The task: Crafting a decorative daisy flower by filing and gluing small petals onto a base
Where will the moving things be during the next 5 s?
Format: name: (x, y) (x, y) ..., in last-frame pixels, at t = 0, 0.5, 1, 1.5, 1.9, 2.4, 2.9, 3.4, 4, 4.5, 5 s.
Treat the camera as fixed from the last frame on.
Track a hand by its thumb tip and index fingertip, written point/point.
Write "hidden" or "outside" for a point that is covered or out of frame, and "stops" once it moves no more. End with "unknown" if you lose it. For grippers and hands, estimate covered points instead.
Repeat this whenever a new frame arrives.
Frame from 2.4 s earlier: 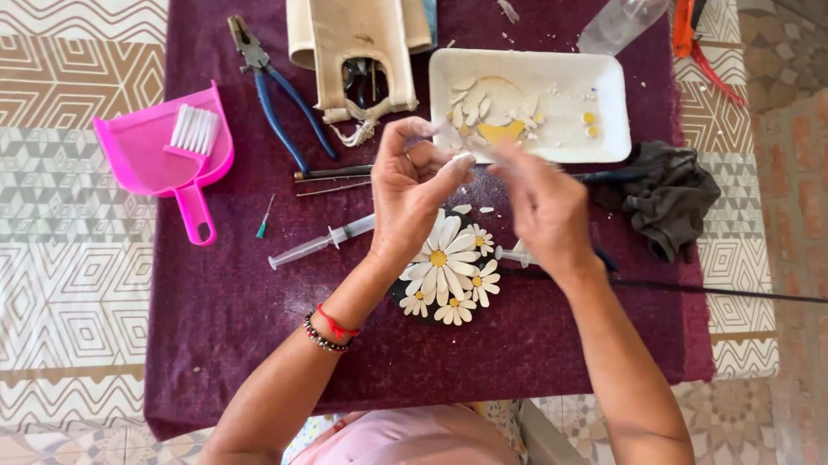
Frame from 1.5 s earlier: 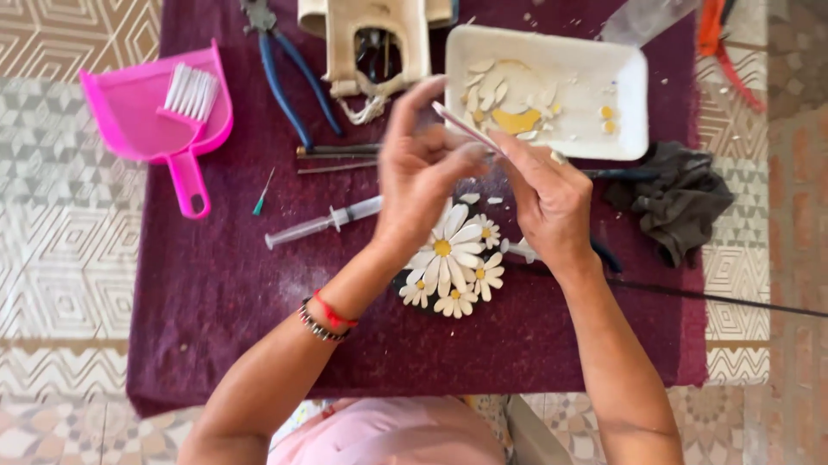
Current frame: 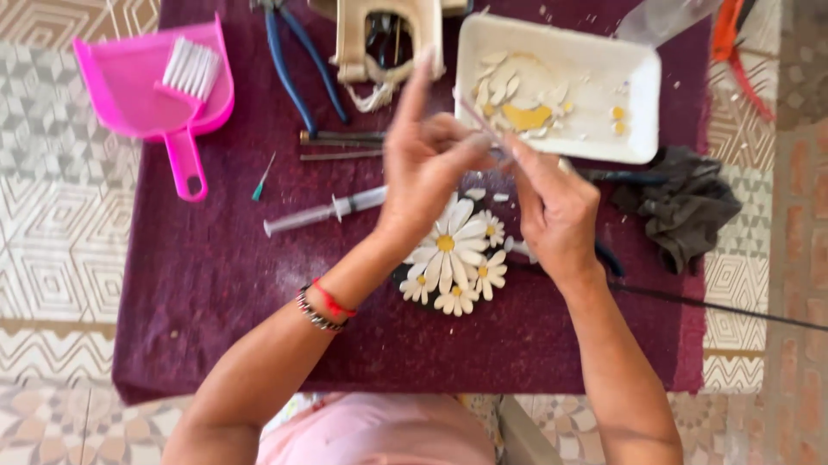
nail file: (484, 125) (490, 133) (582, 124) (580, 153) (542, 178) (537, 195) (530, 213) (537, 205) (601, 142) (593, 156) (593, 156)
small white petal: hidden hidden (516, 138) (524, 155) hidden hidden hidden hidden (533, 172) (534, 166) (535, 175)
left hand: (498, 148)/(437, 47) (486, 133)/(416, 43) (509, 142)/(504, 115) (525, 165)/(518, 147) (529, 180)/(516, 128) (527, 184)/(517, 131) (530, 189)/(520, 127) (528, 185)/(516, 124) (530, 177)/(503, 123) (531, 175)/(499, 134) (537, 180)/(513, 153)
right hand: (513, 163)/(513, 132) (529, 161)/(516, 132) (573, 150)/(564, 133) (579, 143)/(568, 126) (548, 158)/(531, 128) (545, 158)/(524, 136) (540, 166)/(522, 147) (539, 161)/(522, 140) (620, 159)/(618, 114) (556, 171)/(550, 148) (548, 181)/(543, 170)

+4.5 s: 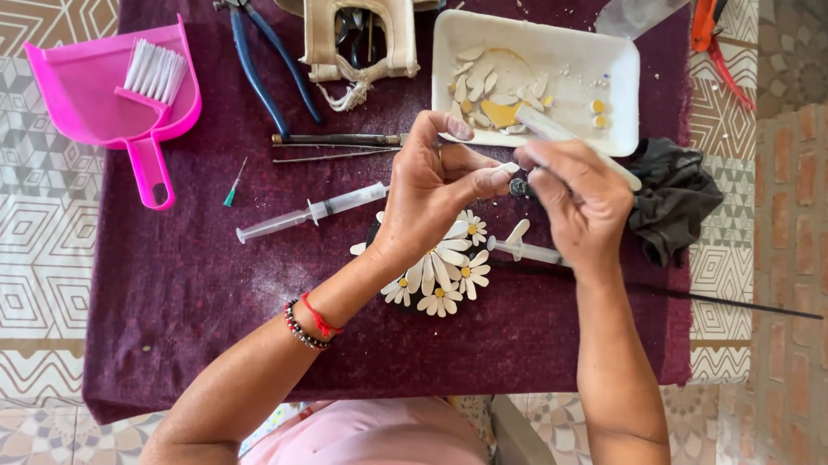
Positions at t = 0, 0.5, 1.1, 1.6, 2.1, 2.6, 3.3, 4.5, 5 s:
small white petal: (508, 168) (509, 177) (487, 213) (473, 235) (467, 242) (469, 246) (468, 248) (471, 256) (472, 258)
left hand: (505, 177)/(471, 136) (511, 182)/(484, 156) (452, 229)/(429, 193) (380, 203)/(372, 207) (376, 206)/(377, 212) stops
right hand: (531, 171)/(524, 148) (523, 182)/(518, 171) (488, 242)/(482, 234) (481, 246)/(474, 243) (480, 243)/(471, 244) (483, 244)/(476, 235) (487, 248)/(477, 243) (501, 248)/(504, 267) (501, 260)/(502, 275)

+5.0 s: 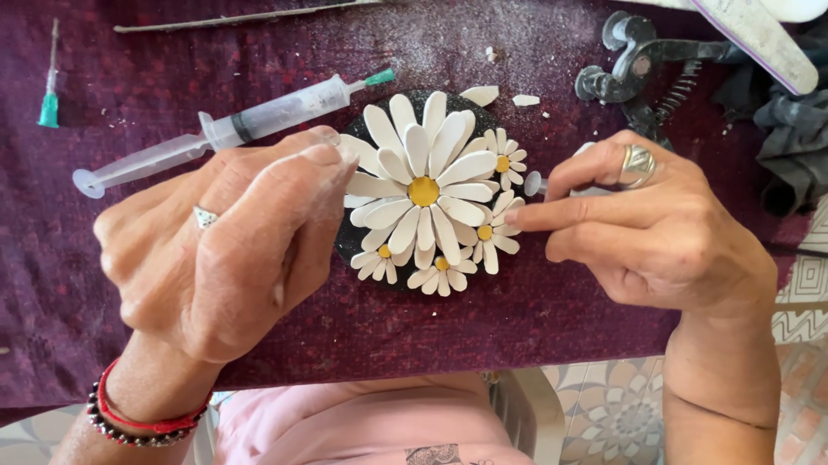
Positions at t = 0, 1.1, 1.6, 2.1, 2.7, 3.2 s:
short clear syringe: (582, 191) (605, 189) (598, 182) stops
tiny white petal shard: (525, 99) (525, 99) (525, 99) (556, 78) (624, 33) outside
left hand: (312, 154)/(317, 167) (253, 170)/(267, 165) (267, 119)/(291, 102) (533, 100)/(569, 23) outside (782, 8)/outside
right hand: (562, 235)/(554, 248) (606, 188)/(591, 154) (583, 129)/(589, 120) (570, 63)/(575, 83) outside outside

